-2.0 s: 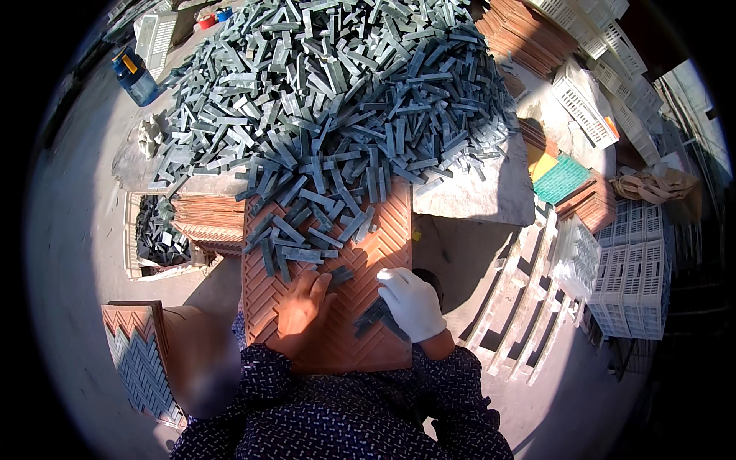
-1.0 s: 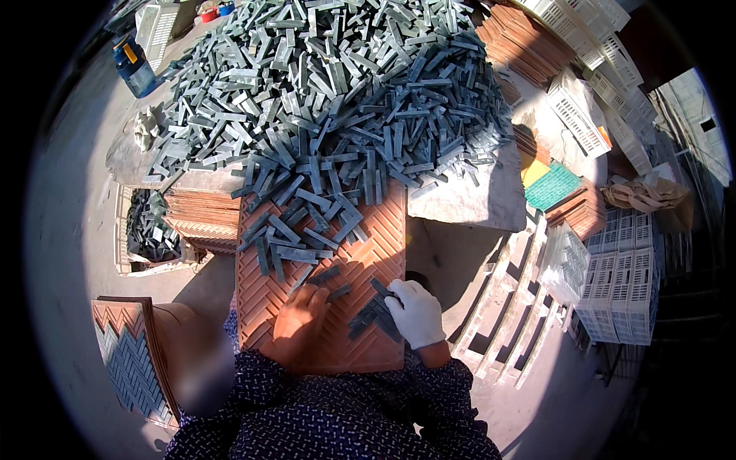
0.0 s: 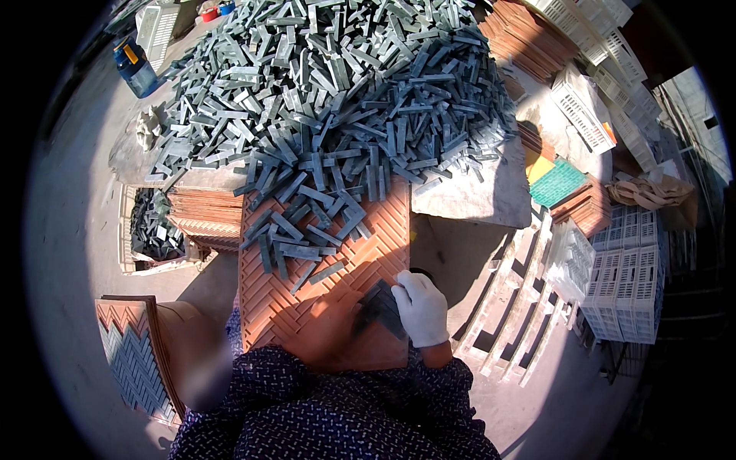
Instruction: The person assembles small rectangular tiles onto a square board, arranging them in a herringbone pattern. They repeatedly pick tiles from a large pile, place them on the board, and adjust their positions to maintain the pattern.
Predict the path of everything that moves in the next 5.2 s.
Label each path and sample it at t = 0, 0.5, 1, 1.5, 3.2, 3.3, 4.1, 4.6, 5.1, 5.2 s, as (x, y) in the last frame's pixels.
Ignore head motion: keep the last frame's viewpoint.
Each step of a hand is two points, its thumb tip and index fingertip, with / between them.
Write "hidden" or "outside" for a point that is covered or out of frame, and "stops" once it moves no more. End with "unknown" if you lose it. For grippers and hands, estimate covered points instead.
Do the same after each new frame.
grey-green rectangular tile: (327, 271) (322, 274) (339, 285) (362, 291) (368, 299) (368, 299) (363, 295) (349, 300) stops
left hand: (355, 310)/(356, 300) (290, 328)/(289, 322) (329, 303)/(327, 284) (348, 312)/(348, 297) (355, 332)/(364, 313) (354, 333)/(363, 313) (344, 301)/(344, 298) (325, 300)/(335, 303) (336, 316)/(332, 302) (336, 316)/(332, 302)
right hand: (397, 286)/(400, 278) (349, 282)/(341, 268) (358, 284)/(350, 273) (417, 305)/(421, 294) (383, 298)/(382, 285) (384, 298)/(382, 286) (384, 291)/(382, 280) (376, 294)/(374, 282) (377, 300)/(374, 287) (375, 300)/(373, 288)

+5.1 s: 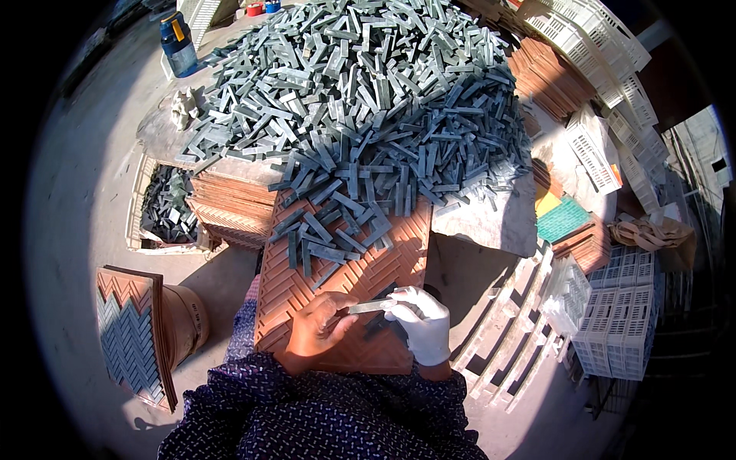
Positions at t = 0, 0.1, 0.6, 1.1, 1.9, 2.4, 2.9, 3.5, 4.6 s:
left hand: (354, 317)/(352, 303) (353, 317)/(352, 304) (362, 323)/(357, 314) (367, 318)/(362, 309) (375, 297)/(390, 276) (374, 336)/(383, 295) (373, 344)/(375, 304) (381, 340)/(389, 302) (399, 335)/(400, 291)
right hand: (394, 306)/(392, 294) (393, 306)/(391, 295) (415, 296)/(417, 282) (420, 307)/(422, 297) (405, 305)/(407, 301) (407, 297)/(409, 294) (401, 291)/(402, 288) (398, 296)/(409, 297) (416, 279)/(415, 272)

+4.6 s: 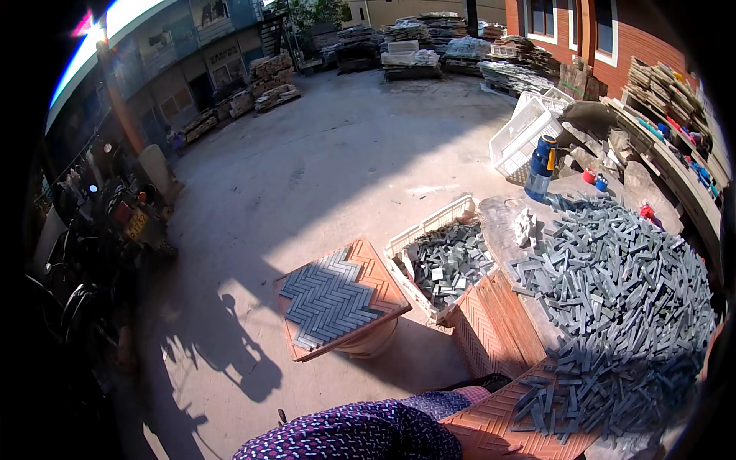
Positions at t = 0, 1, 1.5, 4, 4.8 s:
grey rectangular tile: (567, 436) (567, 436) (567, 436) hidden outside

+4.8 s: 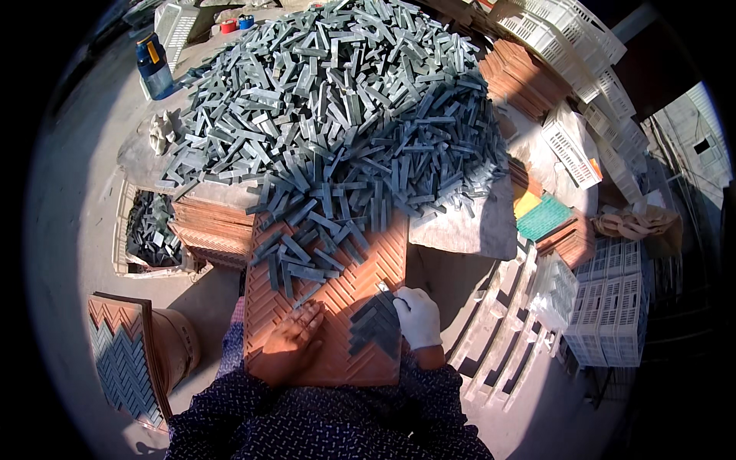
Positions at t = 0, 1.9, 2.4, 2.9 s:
right hand: (398, 298)/(398, 296) (373, 329)/(369, 320) (375, 330)/(374, 321) (366, 319)/(367, 311)

